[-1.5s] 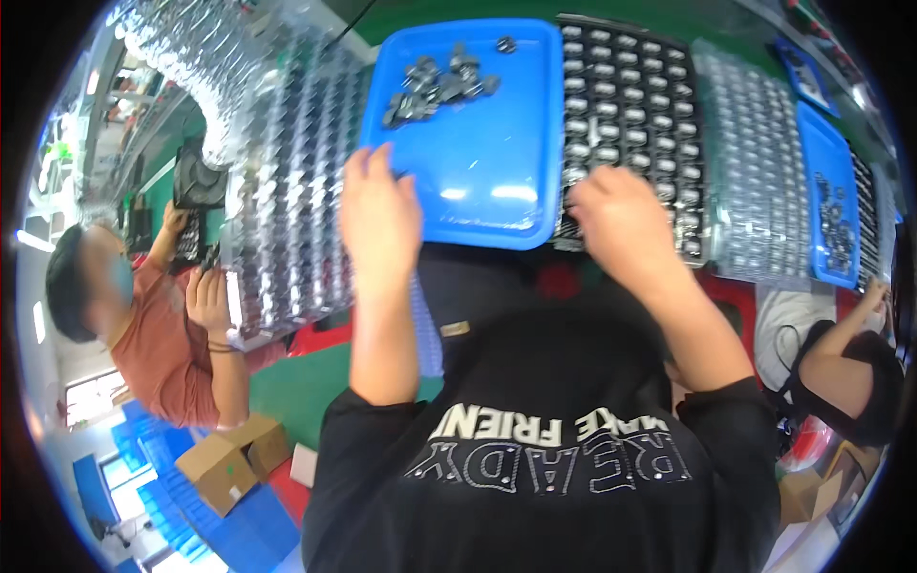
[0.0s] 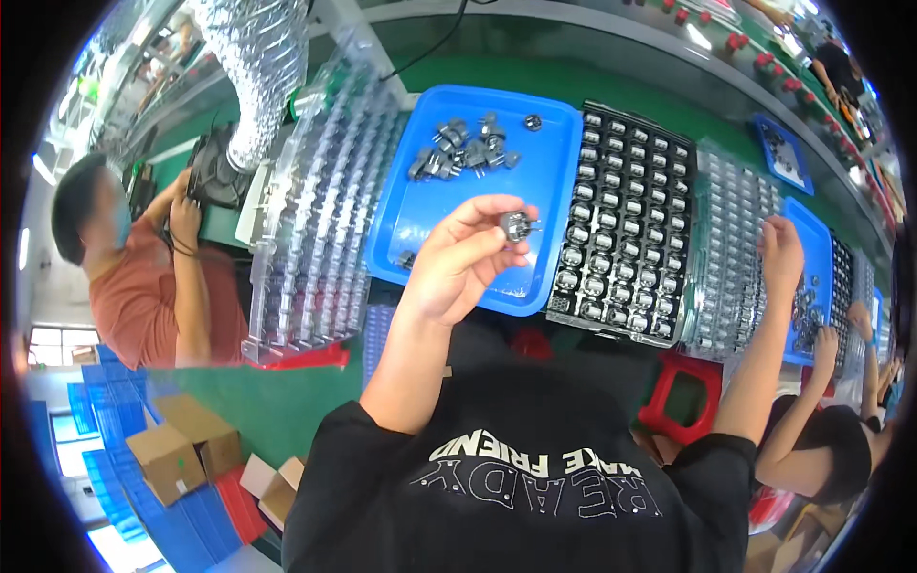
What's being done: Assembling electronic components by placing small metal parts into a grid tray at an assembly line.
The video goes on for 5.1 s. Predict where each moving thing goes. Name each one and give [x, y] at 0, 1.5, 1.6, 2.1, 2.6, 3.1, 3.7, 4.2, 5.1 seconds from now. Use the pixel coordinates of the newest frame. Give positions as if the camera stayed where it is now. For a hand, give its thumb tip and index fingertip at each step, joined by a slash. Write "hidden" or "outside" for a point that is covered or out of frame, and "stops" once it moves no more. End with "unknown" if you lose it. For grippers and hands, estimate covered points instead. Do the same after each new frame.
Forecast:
small gray pronged component: [516, 225] [561, 325] [561, 329] [559, 359] [557, 401] [560, 397] hidden hidden hidden
small blue tray with white liner: [784, 153] [784, 153] [784, 153] [784, 153] [784, 153] [784, 153] [784, 153] [709, 124] [556, 128]
batch of gray pronged components: hidden [749, 157] [749, 157] [749, 157] [749, 157] [749, 157] [749, 157] [695, 120] [518, 158]
left hand: [501, 231]/[514, 199] [539, 350]/[543, 285] [538, 355]/[539, 293] [538, 381]/[524, 337] [536, 417]/[521, 384] [551, 408]/[541, 393] [475, 333]/[475, 313] [454, 292]/[459, 282] [547, 181]/[504, 136]
right hand: [761, 231]/[763, 224] [545, 358]/[581, 324] [544, 361]/[581, 330] [538, 384]/[577, 357] [544, 417]/[573, 396] [561, 406]/[575, 397] [585, 285]/[583, 273] [756, 162]/[759, 164] [654, 129]/[660, 102]

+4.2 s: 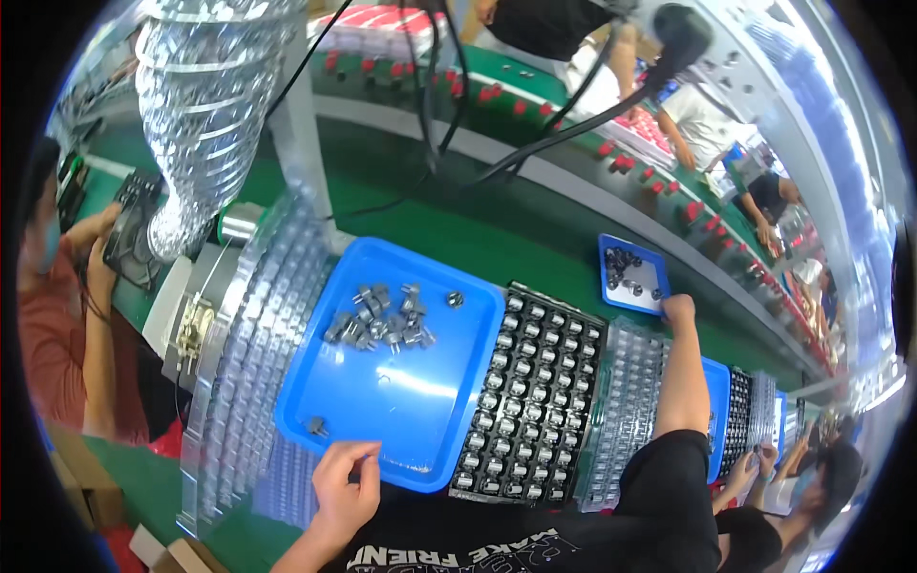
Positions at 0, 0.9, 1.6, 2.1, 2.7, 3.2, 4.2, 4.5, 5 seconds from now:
small blue tray with white liner: [633, 275] [501, 353] [535, 351] [521, 358] [627, 170] [604, 179] stops
batch of gray pronged components: [620, 268] [451, 349] [433, 369] stops
left hand: [372, 454]/[377, 448] [471, 358]/[438, 308] [477, 394]/[492, 354] [477, 363]/[482, 338] [409, 427]/[410, 394] [431, 502]/[441, 478] [445, 519]/[447, 507] [488, 470]/[502, 489] [484, 457]/[493, 482]
right hand: [673, 306]/[675, 307] [591, 341]/[604, 314] [636, 357]/[654, 345] [569, 389]/[579, 364] [598, 184]/[597, 179] [598, 222]/[596, 203] [573, 293]/[574, 287] [580, 286]/[580, 280] [615, 290]/[616, 285]

